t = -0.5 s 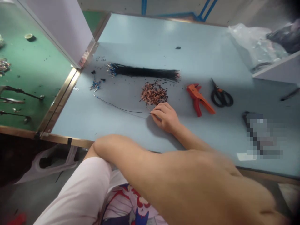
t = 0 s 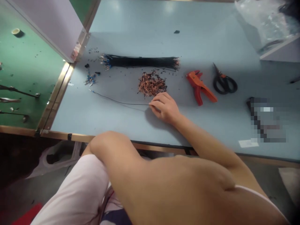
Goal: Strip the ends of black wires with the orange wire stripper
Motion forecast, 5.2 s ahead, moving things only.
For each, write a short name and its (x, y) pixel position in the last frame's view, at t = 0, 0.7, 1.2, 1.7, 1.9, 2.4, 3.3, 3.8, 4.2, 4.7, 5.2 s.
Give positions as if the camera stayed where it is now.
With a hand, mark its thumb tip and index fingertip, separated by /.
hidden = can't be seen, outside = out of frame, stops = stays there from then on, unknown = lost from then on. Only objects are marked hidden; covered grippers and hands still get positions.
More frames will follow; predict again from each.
single black wire with blue tip: (121, 103) (121, 103) (120, 102) (117, 101) (118, 102) (119, 105) (108, 105) (106, 105) (106, 106) (108, 106) (109, 107)
right hand: (151, 107)/(148, 106) (151, 105)/(149, 106) (154, 101)/(151, 101) (154, 101)/(154, 98) (153, 102)/(152, 102) (154, 106)/(155, 108) (163, 91)/(166, 85) (192, 84)/(196, 81) (186, 86)/(190, 83) (185, 87)/(188, 84) (184, 87)/(188, 84)

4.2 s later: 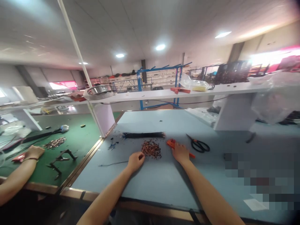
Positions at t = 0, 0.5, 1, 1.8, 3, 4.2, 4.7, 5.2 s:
single black wire with blue tip: (120, 162) (122, 163) (122, 163) (123, 163) (117, 162) (124, 158) (124, 157) (125, 155)
orange wire stripper: (176, 147) (176, 147) (176, 147) (176, 147) (160, 158) (156, 163) stops
left hand: (144, 157)/(145, 159) (144, 158)/(145, 159) (144, 158)/(145, 158) (144, 158)/(145, 158) (138, 151)/(138, 151) (142, 155)/(143, 157) stops
right hand: (174, 148)/(176, 146) (173, 148)/(176, 147) (173, 148)/(176, 147) (173, 149)/(176, 146) (156, 157)/(154, 154) (155, 166)/(151, 159) (153, 161)/(151, 159) (150, 166)/(150, 165)

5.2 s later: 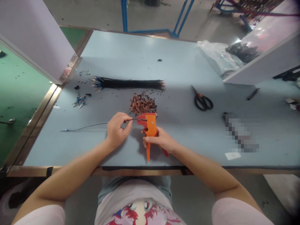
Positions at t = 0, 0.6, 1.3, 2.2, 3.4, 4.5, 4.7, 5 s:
single black wire with blue tip: (101, 124) (101, 125) (101, 125) (100, 127) (96, 125) (102, 118) (100, 118) (91, 117)
orange wire stripper: (151, 131) (151, 131) (151, 132) (152, 132) (161, 118) (152, 126) (154, 126) (150, 131)
left hand: (131, 121)/(132, 121) (131, 123)/(133, 124) (131, 124)/(133, 125) (133, 125)/(134, 127) (126, 120)/(128, 121) (129, 121)/(131, 120) (126, 119)/(128, 118) (120, 111)/(120, 110)
right hand: (145, 139)/(144, 133) (144, 139)/(144, 133) (144, 138)/(145, 134) (143, 138)/(146, 133) (158, 120)/(157, 120) (154, 140)/(151, 126) (156, 140)/(152, 127) (151, 143)/(149, 132)

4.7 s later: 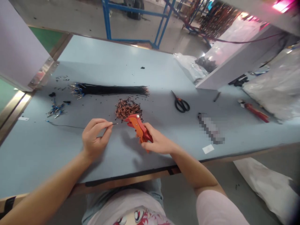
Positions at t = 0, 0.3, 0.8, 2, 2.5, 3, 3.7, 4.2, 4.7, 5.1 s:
single black wire with blue tip: (81, 128) (70, 128) (68, 130) (76, 130) (79, 131) stops
orange wire stripper: (141, 131) (137, 136) (124, 152) (125, 155) stops
left hand: (111, 126)/(113, 125) (104, 118)/(104, 118) (104, 117)/(105, 117) (107, 119)/(109, 117) (109, 121)/(111, 119) stops
right hand: (142, 145)/(138, 132) (138, 148)/(135, 137) (129, 143)/(127, 127) unknown

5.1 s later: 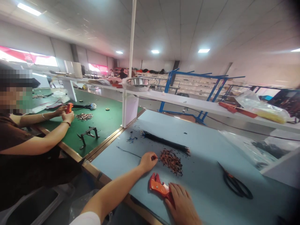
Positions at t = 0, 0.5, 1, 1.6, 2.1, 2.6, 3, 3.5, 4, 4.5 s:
single black wire with blue tip: (137, 156) (137, 156) (142, 154) (143, 154) (147, 153) (147, 155) stops
orange wire stripper: (164, 191) (182, 173) (184, 171) (185, 169) (181, 171) (181, 171) (181, 171) (181, 171) (182, 173) (182, 174)
left hand: (156, 159)/(157, 159) (156, 159)/(157, 160) (162, 158)/(163, 159) (162, 158)/(162, 158) (164, 161)/(166, 161) (166, 164)/(168, 164) (166, 164)/(168, 165) (166, 165)/(167, 166) (166, 165)/(167, 167) (166, 166)/(166, 168)
right hand: (168, 197)/(167, 185) (186, 176)/(180, 174) (186, 173)/(174, 173) (184, 178)/(177, 174) (181, 178)/(173, 179) (181, 179)/(174, 180) (180, 179)/(174, 183) (180, 179)/(175, 182) (179, 177)/(175, 184) (177, 180)/(177, 187)

